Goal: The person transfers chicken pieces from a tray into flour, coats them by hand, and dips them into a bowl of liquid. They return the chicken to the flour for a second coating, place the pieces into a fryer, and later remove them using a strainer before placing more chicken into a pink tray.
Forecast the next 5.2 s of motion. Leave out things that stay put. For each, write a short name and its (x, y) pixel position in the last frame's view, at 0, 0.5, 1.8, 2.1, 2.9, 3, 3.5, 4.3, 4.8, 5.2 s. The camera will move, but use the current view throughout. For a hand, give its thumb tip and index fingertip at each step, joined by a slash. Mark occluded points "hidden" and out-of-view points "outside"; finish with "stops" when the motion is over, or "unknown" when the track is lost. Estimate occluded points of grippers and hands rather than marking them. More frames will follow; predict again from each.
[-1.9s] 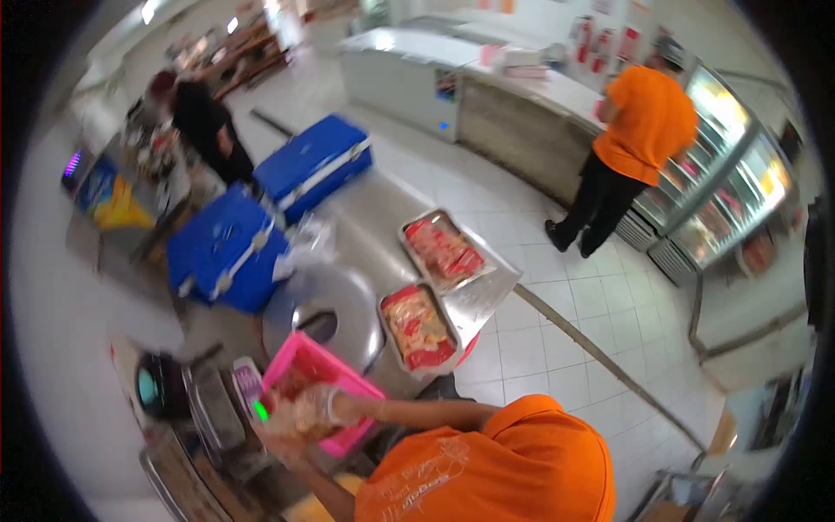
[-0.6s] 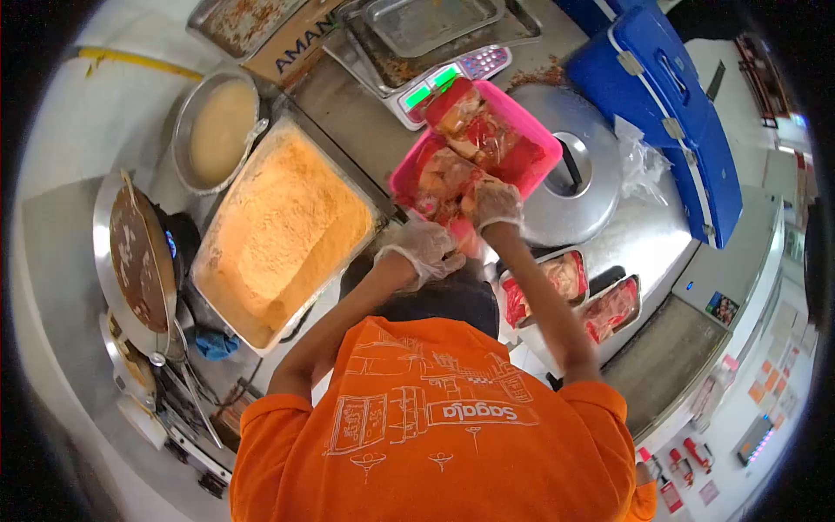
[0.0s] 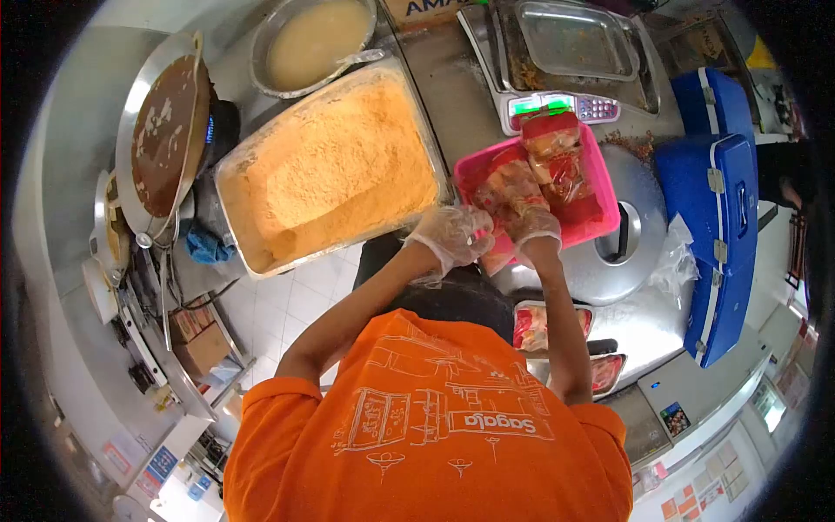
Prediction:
clear and red plastic chicken bag: (506, 198) (501, 189) (458, 197) (317, 190) (265, 154) (278, 174) (499, 191) (524, 235) (555, 321) (555, 321)
clear and red plastic chicken bag: (558, 159) (558, 159) (558, 159) (558, 159) (558, 159) (558, 159) (564, 161) (549, 163) (528, 144) (536, 155)
bunch of raw chicken pieces: hidden (567, 265) (331, 157) stops
left hand: (488, 238)/(483, 223) (475, 239)/(490, 226) (402, 158)/(431, 161) (279, 152)/(304, 145) (274, 174)/(265, 128) (292, 195)/(308, 152) (490, 211)/(498, 180) (508, 241)/(525, 199) (537, 204)/(534, 171) (590, 198)/(582, 163)
right hand: (509, 215)/(515, 201) (545, 247)/(545, 215) (418, 232)/(409, 192) (367, 172)/(368, 132) (333, 144)/(342, 131) (309, 157)/(318, 142) (547, 211)/(565, 195) (606, 207)/(618, 181) (550, 225)/(557, 221) (571, 249)/(594, 233)

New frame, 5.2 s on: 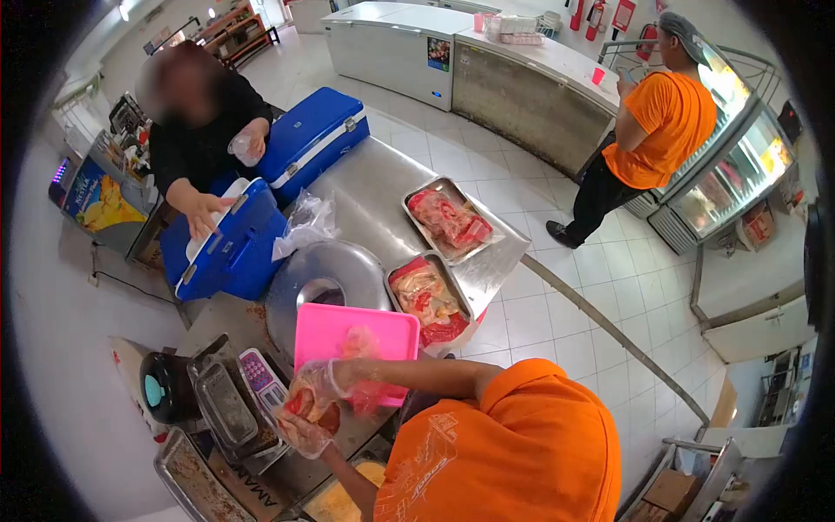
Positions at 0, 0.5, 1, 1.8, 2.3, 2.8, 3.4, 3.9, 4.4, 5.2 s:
clear and red plastic chicken bag: (309, 406) (305, 385) (318, 387) (324, 391) (324, 389) (313, 396) (320, 382) (338, 384) (315, 386) (312, 389)
left hand: (285, 409)/(277, 412) (310, 382)/(293, 383) (301, 378)/(290, 378) (298, 379)/(290, 379) (317, 394)/(308, 389) (301, 384)/(304, 379) (313, 371)/(300, 367) (321, 372)/(324, 364) (302, 363)/(305, 349) (294, 363)/(297, 348)
right hand: (313, 410)/(298, 396) (315, 384)/(307, 373) (326, 395)/(326, 385) (317, 395)/(331, 393) (310, 386)/(302, 378) (311, 398)/(303, 394) (300, 364)/(301, 367) (310, 370)/(312, 366) (329, 392)/(332, 381) (315, 396)/(322, 385)

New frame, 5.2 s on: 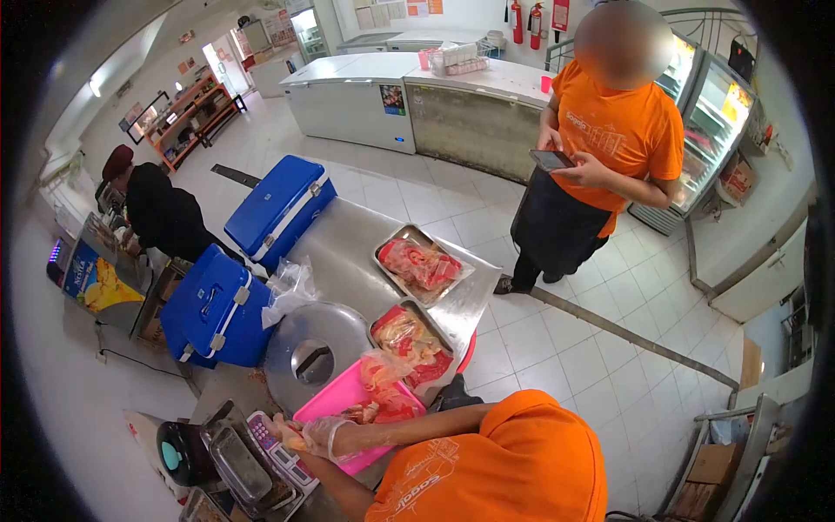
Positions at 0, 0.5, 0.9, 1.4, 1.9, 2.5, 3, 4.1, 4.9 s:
clear and red plastic chicken bag: (386, 385) (386, 385) (384, 381) (369, 391) stops
clear and red plastic chicken bag: (300, 437) (299, 449) (353, 436) (357, 437) (352, 447) (352, 442) (359, 434) stops
bunch of raw chicken pieces: hidden hidden hidden hidden hidden (325, 414) (309, 474) outside outside
left hand: (283, 417)/(285, 404) (272, 429)/(269, 421) (383, 433)/(376, 437) (364, 451)/(332, 428) (352, 454)/(331, 439) (363, 457)/(340, 437) (345, 492)/(323, 485) outside outside
right hand: (308, 444)/(316, 435) (320, 441)/(304, 434) (364, 412)/(362, 408) (364, 440)/(346, 425) (349, 443)/(340, 433) (324, 423)/(314, 412) (318, 484)/(298, 466) outside outside

